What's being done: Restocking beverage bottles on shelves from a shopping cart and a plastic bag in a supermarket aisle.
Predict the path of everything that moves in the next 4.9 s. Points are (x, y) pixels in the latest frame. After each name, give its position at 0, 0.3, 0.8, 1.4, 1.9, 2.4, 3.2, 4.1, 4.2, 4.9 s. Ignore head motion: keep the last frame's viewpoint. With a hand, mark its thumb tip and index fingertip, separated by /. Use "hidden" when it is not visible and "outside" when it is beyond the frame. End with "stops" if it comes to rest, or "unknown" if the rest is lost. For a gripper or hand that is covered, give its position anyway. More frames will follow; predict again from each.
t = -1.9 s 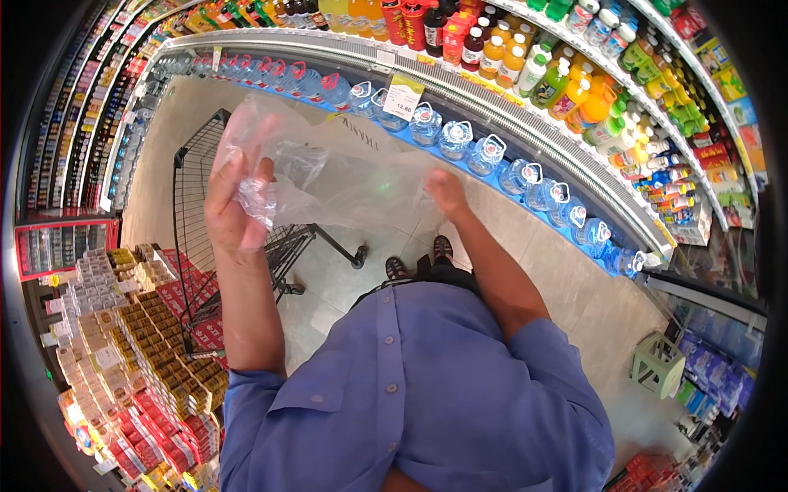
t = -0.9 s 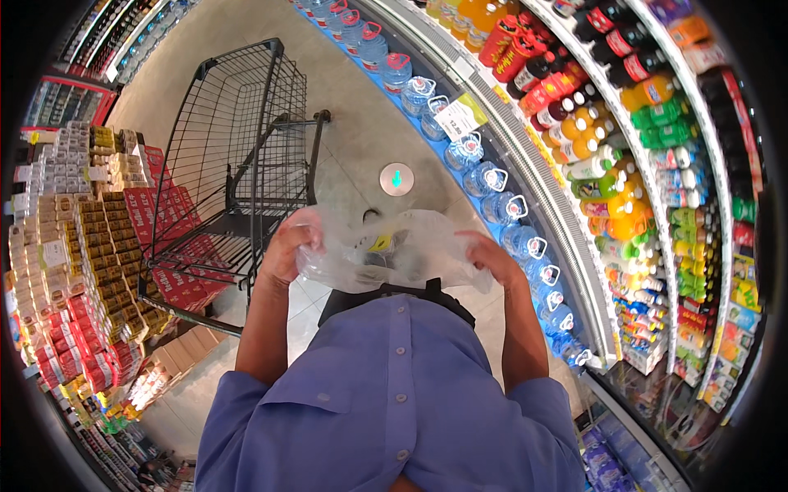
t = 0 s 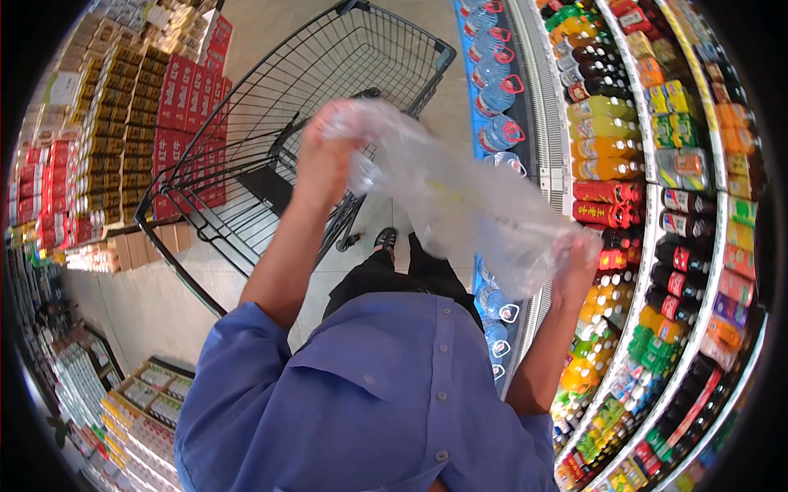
clear plastic bag with yellow smiley: (456, 203) (372, 64) (295, 110) (330, 128) (339, 114) (322, 113) (333, 126) (328, 95) stops
left hand: (359, 123)/(360, 112) (158, 161)/(149, 143) (226, 193)/(226, 192) (296, 139)/(278, 113) (374, 162)/(371, 167) (339, 116)/(318, 90) (339, 144)/(337, 139) (204, 240)/(169, 239) (213, 257)/(174, 260) (206, 249)/(171, 256)
right hand: (577, 239)/(579, 232) (577, 91)/(570, 75) (388, 83)/(381, 81) (349, 65)/(356, 68) (360, 28)/(365, 37) (342, 66)/(333, 43) (343, 105)/(341, 91) (384, 146)/(391, 136) (383, 144)/(394, 136) (380, 128)/(391, 130)

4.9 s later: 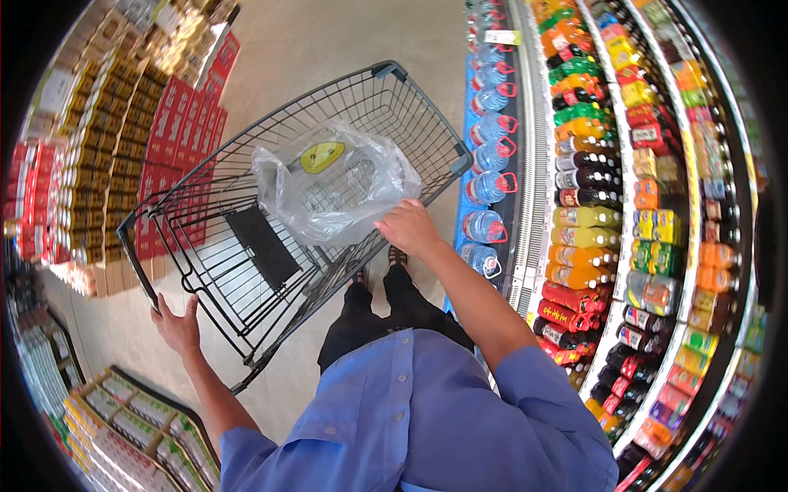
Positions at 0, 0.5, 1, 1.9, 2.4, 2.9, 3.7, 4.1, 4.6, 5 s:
black wire shopping cart: (302, 215) (303, 200) (331, 203) (435, 275) (416, 255) (427, 253) (468, 268) (485, 281) stops
cola bottle with red label: (628, 365) (628, 365) (628, 365) (628, 365) (628, 365) (628, 365) (628, 365) (622, 373) (619, 372) (620, 383)
left hand: (192, 297)/(156, 294) (182, 287)/(153, 280) (176, 266)/(154, 253) (319, 273)/(302, 242) (355, 261)/(362, 223) (350, 252)/(361, 215) (335, 249)/(342, 206) (333, 246)/(336, 203) (330, 237)/(325, 193) (341, 235)/(342, 192)
right hand: (380, 227)/(390, 228) (394, 282)/(403, 268) (444, 353)/(443, 354) (451, 368)/(448, 371) (441, 371)/(439, 371) (453, 369)/(451, 368) (634, 388)/(635, 398) (637, 383)/(633, 384) (633, 376)/(625, 386) (626, 384)/(628, 387)

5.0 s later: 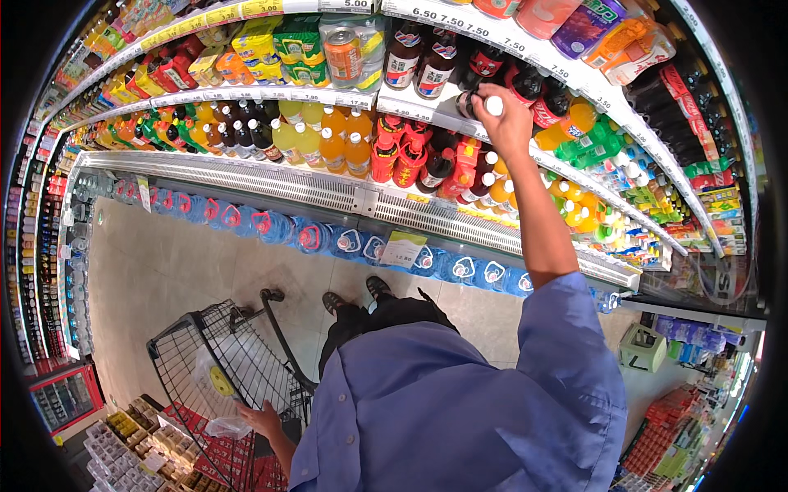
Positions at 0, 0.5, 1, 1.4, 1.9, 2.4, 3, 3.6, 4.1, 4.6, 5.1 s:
cola bottle with red label: (478, 105) (358, 234) (325, 276) (307, 298) (305, 306) (305, 310) (300, 320) (305, 310) (318, 283) (294, 293) (292, 322)
cola bottle with red label: (523, 86) (523, 86) (523, 86) (523, 86) (508, 100) stops
left hand: (265, 404)/(235, 401) (297, 261)/(326, 250) (300, 265)/(330, 260) (284, 289)/(313, 280) (281, 299)/(311, 289) (282, 303)/(311, 294) (276, 314)/(307, 303) (278, 303)/(311, 293) (294, 275)/(321, 258) (282, 287)/(299, 252) (230, 316)/(247, 280)
right hand: (475, 100)/(483, 92) (364, 274)/(363, 264) (372, 311)/(355, 279) (524, 86)/(558, 81) (515, 78)/(532, 93) (518, 75)/(535, 92) (520, 74)/(540, 93) (468, 171)/(465, 166) (377, 294)/(361, 279) (365, 350)/(361, 329) (392, 310)/(392, 294)

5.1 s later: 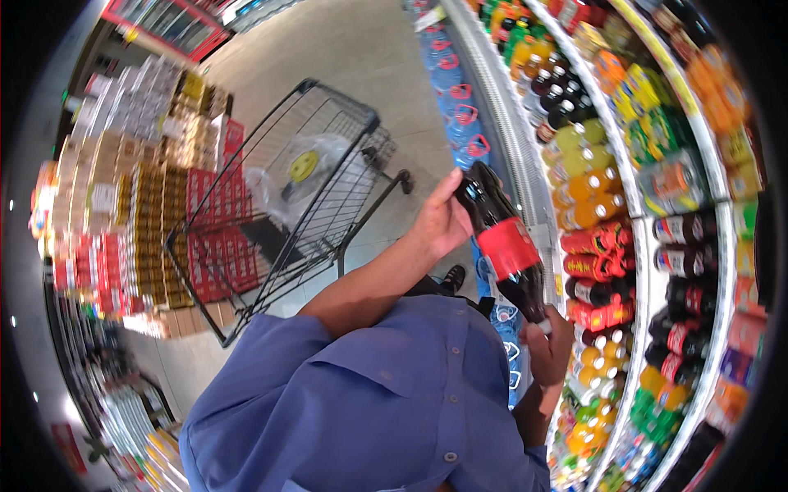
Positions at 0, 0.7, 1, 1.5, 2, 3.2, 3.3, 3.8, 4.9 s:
cola bottle with red label: (505, 245) (355, 208) (329, 187) (276, 168) (304, 236) (305, 242) hidden hidden hidden
cola bottle with red label: (681, 337) (681, 337) (681, 337) (681, 337) (681, 337) (681, 337) (681, 337) (681, 337) (655, 331)
left hand: (454, 169)/(491, 174) (334, 167)/(363, 160) (338, 178)/(362, 169) (297, 160)/(301, 162) (323, 237)/(322, 241) (327, 195)/(336, 194) (302, 201)/(305, 194) (314, 178)/(310, 162) (455, 245)/(457, 229)
right hand: (528, 326)/(532, 317) (424, 268)/(431, 275) (394, 240)/(400, 246) (381, 253)/(391, 242) (385, 268)/(396, 262) (392, 276)/(401, 266) (396, 275)/(405, 265) (567, 318)/(575, 316) (645, 333)/(656, 338)

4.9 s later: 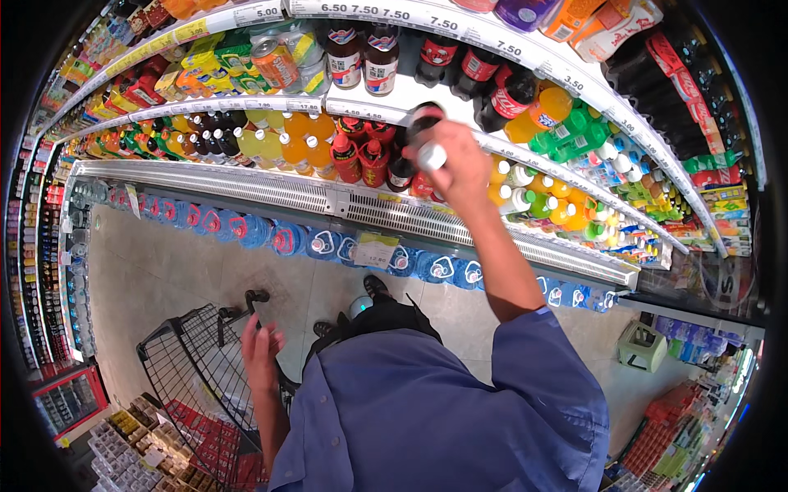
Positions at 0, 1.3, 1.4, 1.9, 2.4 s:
cola bottle with red label: (426, 133) (280, 314) (282, 314) (270, 336) (224, 407)
cola bottle with red label: (506, 102) (501, 102) (504, 100) (481, 133) (381, 243)
left hand: (261, 332)/(257, 318) (258, 317)/(295, 309) (258, 317)/(295, 309) (247, 345)/(282, 332) (209, 426)/(222, 402)
right hand: (414, 154)/(424, 141) (511, 77)/(525, 90) (509, 78)/(525, 91) (483, 138)/(490, 126) (388, 241)/(386, 225)

